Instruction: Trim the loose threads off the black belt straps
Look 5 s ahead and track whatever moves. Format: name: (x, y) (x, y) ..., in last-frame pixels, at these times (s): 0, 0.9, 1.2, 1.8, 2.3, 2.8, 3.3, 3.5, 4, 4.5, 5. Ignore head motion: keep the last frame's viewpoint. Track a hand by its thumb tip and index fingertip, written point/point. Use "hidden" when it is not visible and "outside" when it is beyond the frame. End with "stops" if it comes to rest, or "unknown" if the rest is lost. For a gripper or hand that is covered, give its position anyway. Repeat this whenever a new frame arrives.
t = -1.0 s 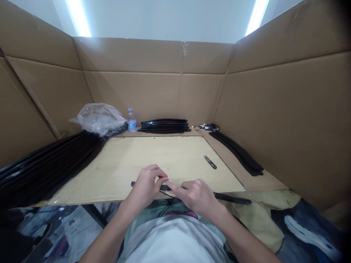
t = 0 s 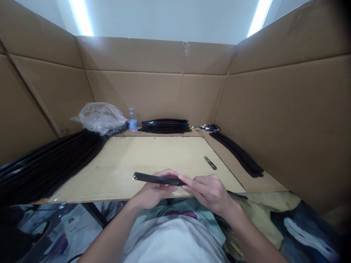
long black belt strap: (173, 182) (176, 178) (177, 175) (179, 173) (177, 186) (174, 191) (168, 193) (169, 188) (173, 185) (177, 182) (178, 177)
thin black cord: (168, 199) (181, 195) (181, 194) (181, 195) (176, 192) (170, 196) (165, 197) (162, 179) (159, 202) (180, 198) (181, 195)
left hand: (178, 187)/(182, 179) (182, 185)/(179, 185) (180, 182)/(179, 182) (176, 185)/(180, 186) (170, 187)/(170, 192) (169, 184)/(170, 190) (168, 184)/(168, 189) (161, 178)/(158, 184) (165, 188)/(169, 186) (178, 186)/(180, 181) (179, 186)/(179, 178)
right hand: (188, 188)/(180, 176) (188, 185)/(181, 174) (188, 183)/(182, 172) (186, 180)/(182, 171) (179, 190)/(182, 188) (176, 195)/(180, 191) (176, 195)/(172, 190) (179, 192)/(176, 187) (187, 191)/(181, 183) (188, 188)/(182, 180) (187, 185)/(183, 176)

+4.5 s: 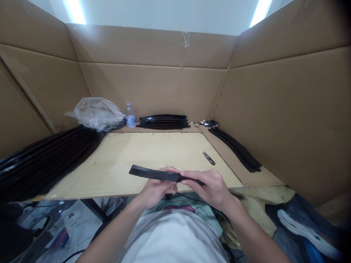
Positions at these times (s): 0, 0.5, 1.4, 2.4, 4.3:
long black belt strap: (175, 178) (176, 173) (176, 168) (170, 184) (182, 177)
thin black cord: (179, 194) (180, 191) (177, 190) (169, 188) hidden
left hand: (177, 181)/(179, 176) (178, 182)/(178, 174) (174, 178)/(179, 179) (166, 173)/(170, 178) (165, 176)/(162, 182)
right hand: (187, 184)/(181, 175) (185, 180)/(182, 171) (184, 174)/(181, 172) (176, 187)/(178, 184) (193, 180)/(193, 182)

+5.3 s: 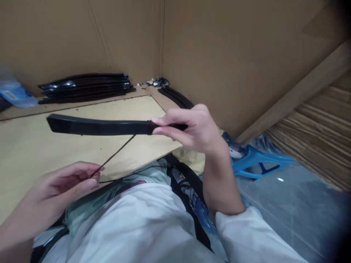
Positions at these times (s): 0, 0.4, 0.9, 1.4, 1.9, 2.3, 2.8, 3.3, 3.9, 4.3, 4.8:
long black belt strap: (144, 128) (134, 133) (91, 171) (83, 173) (94, 151) (98, 165) (90, 183) (93, 169) (92, 158) (95, 153) (85, 164)
thin black cord: hidden (115, 157) (113, 169) (110, 185) (98, 192) (99, 187) (83, 198) (70, 203) (66, 185) (100, 175) (82, 181)
right hand: (160, 132)/(161, 128) (147, 135)/(150, 132) (106, 172)/(107, 167) (95, 177)/(97, 172) (102, 158)/(105, 153) (108, 168)/(111, 165) (105, 180)/(106, 178) (102, 174)/(109, 167) (101, 169)/(109, 164) (102, 161)/(117, 160) (86, 168)/(107, 171)

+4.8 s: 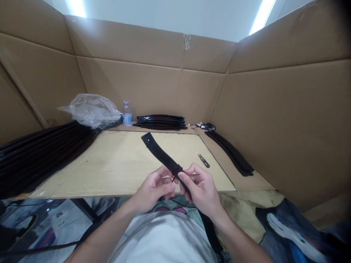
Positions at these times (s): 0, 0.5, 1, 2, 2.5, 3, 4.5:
long black belt strap: (178, 171) (172, 175) (168, 180) (163, 201) (165, 217) (166, 216) (183, 170)
thin black cord: (172, 180) (171, 184) (170, 190) (167, 195) (167, 214) (167, 213) (163, 175)
left hand: (176, 186)/(179, 177) (172, 180)/(175, 180) (171, 179)/(173, 174) (165, 193)/(170, 193) (166, 219)/(171, 212) (167, 220)/(167, 213) (154, 176)/(156, 176)
right hand: (180, 174)/(185, 180) (176, 178)/(183, 184) (173, 182)/(181, 188) (171, 202)/(177, 201) (170, 219)/(170, 213) (170, 215)/(169, 211) (191, 172)/(197, 178)

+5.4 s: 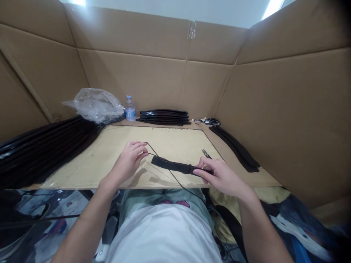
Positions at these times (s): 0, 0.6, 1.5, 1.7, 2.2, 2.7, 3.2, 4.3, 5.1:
long black belt strap: (188, 169) (196, 164) (186, 164) (187, 163) (185, 162) (182, 163) (180, 164) (184, 172) (184, 172)
thin black cord: (154, 151) (143, 155) (139, 164) (135, 167) (137, 174) (180, 179) (178, 170) (173, 186) (173, 187)
left hand: (147, 154)/(148, 156) (133, 147)/(133, 150) (128, 152)/(127, 154) (128, 150)/(127, 151) (143, 158)/(143, 158) (180, 172)/(181, 170) (180, 172)/(179, 176) (172, 170)/(172, 172) (172, 171)/(172, 174)
right hand: (197, 170)/(203, 176) (202, 166)/(208, 172) (191, 166)/(195, 170) (192, 164)/(196, 168) (190, 165)/(195, 169) (187, 166)/(191, 170) (186, 166)/(190, 170) (180, 179)/(181, 172) (180, 176)/(181, 176)

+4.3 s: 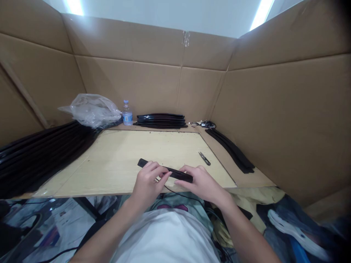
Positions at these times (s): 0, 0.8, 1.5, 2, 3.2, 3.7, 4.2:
long black belt strap: (181, 175) (181, 175) (181, 174) (181, 175) (177, 175) (178, 174) (182, 163)
thin black cord: (170, 190) (171, 190) (171, 190) (171, 190) (153, 164) (153, 164) (177, 171)
left hand: (169, 174)/(169, 176) (169, 175)/(169, 178) (169, 175)/(169, 179) (169, 174)/(169, 178) (150, 162)/(148, 165) (151, 160)/(149, 164) (173, 177)/(177, 182)
right hand: (177, 183)/(178, 176) (177, 179)/(179, 179) (176, 179)/(178, 178) (176, 178)/(178, 179) (181, 178)/(183, 179) (183, 178)/(184, 178) (186, 168)/(186, 168)

